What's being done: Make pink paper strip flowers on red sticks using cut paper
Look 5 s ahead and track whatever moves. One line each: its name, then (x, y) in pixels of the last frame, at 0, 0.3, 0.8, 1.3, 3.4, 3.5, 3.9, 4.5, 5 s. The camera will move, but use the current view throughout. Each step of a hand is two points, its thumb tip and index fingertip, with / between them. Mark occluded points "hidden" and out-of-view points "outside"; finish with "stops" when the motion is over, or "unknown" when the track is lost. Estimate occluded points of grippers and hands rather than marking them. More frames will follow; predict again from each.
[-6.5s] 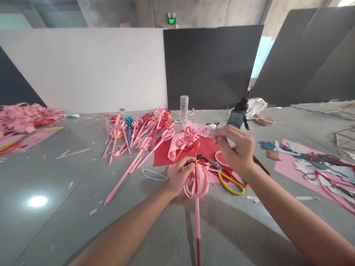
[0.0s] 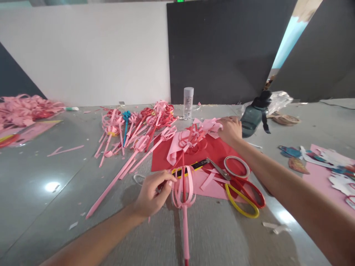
pink paper sheet with one hole: (175, 149) (175, 149) (175, 149) (179, 147) (228, 154) (216, 155) (196, 189) (245, 251) (258, 262)
pink paper scrap with several holes: (212, 127) (223, 126) (217, 127) (217, 132) stops
left hand: (171, 180)/(175, 184) (171, 179)/(176, 182) (171, 174)/(176, 175) (175, 170)/(176, 160) (160, 178)/(176, 177) (165, 182)/(181, 183) (176, 203)/(188, 183) outside outside/(244, 240)
right hand: (220, 128)/(216, 122) (207, 132)/(208, 128) (226, 122)/(224, 121) (206, 151)/(199, 147) (230, 155)/(220, 154) (219, 153)/(220, 158) (208, 182)/(229, 190) (229, 166)/(228, 167) (221, 177)/(211, 165)

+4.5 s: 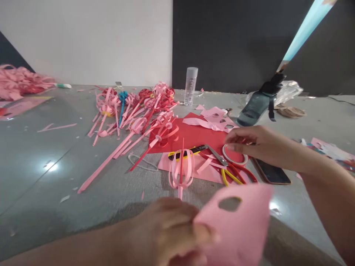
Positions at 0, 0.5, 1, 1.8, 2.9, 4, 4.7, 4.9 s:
pink paper sheet with one hole: (236, 229) (248, 242) (229, 233) (213, 221) (216, 234) (200, 214) (197, 215) (197, 216)
yellow and black utility knife: (187, 153) (187, 153) (187, 153) (185, 152) (254, 160) (250, 241) (236, 250) (237, 251)
left hand: (199, 252)/(212, 242) (226, 256)/(234, 220) (221, 251)/(229, 232) outside/(218, 227) (212, 241)/(216, 218) (191, 215)/(192, 201) (189, 213)/(190, 204) (188, 211)/(189, 203)
right hand: (227, 150)/(225, 151) (216, 163)/(207, 151) (220, 157)/(213, 153) (194, 150)/(188, 155) (239, 166)/(242, 168) (217, 210)/(214, 208) (218, 218)/(207, 218) (218, 220)/(206, 219)

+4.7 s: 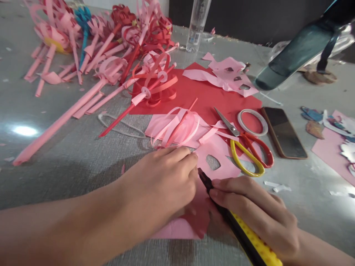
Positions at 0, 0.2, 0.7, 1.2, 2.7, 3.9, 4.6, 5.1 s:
yellow and black utility knife: (244, 233) (244, 234) (238, 234) (236, 239) (272, 191) (283, 213) (264, 238) (273, 208)
left hand: (185, 190)/(187, 179) (184, 187)/(186, 178) (192, 196)/(188, 181) (183, 181)/(186, 177) (189, 208)/(184, 180) (190, 206)/(184, 179) (193, 203)/(186, 178) (192, 206)/(183, 180)
right hand: (227, 200)/(213, 200) (227, 202)/(211, 203) (223, 198)/(209, 199) (225, 210)/(209, 210) (223, 189)/(218, 180) (229, 191)/(222, 189) (226, 206)/(223, 204) unknown

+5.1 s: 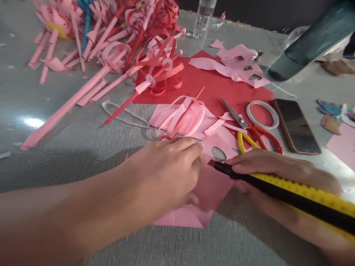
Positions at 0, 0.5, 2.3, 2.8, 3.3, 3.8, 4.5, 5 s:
pink paper sheet with one hole: (207, 188) (202, 187) (203, 189) (202, 190) (203, 189) (211, 181) (203, 189) (201, 189)
yellow and black utility knife: (286, 201) (298, 171) hidden (292, 177) (298, 176) (312, 161) (287, 196) (269, 221)
left hand: (195, 197)/(187, 171) (192, 194)/(197, 165) (189, 194)/(188, 168) (194, 191)/(195, 166) (193, 191)/(197, 166) (203, 188)/(205, 156) (182, 204)/(183, 179) (179, 201)/(182, 177)

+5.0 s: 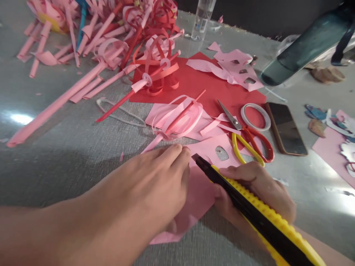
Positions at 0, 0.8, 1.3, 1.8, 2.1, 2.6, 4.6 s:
yellow and black utility knife: (258, 218) (227, 230) (251, 208) (277, 184) (272, 178) (266, 177) (280, 165)
left hand: (173, 200)/(177, 176) (175, 189)/(181, 173) (174, 196)/(183, 169) (171, 199)/(178, 176) (167, 216)/(176, 176) (170, 205)/(177, 174) (173, 197)/(184, 173)
right hand: (216, 185)/(223, 178) (214, 209)/(217, 219) unknown

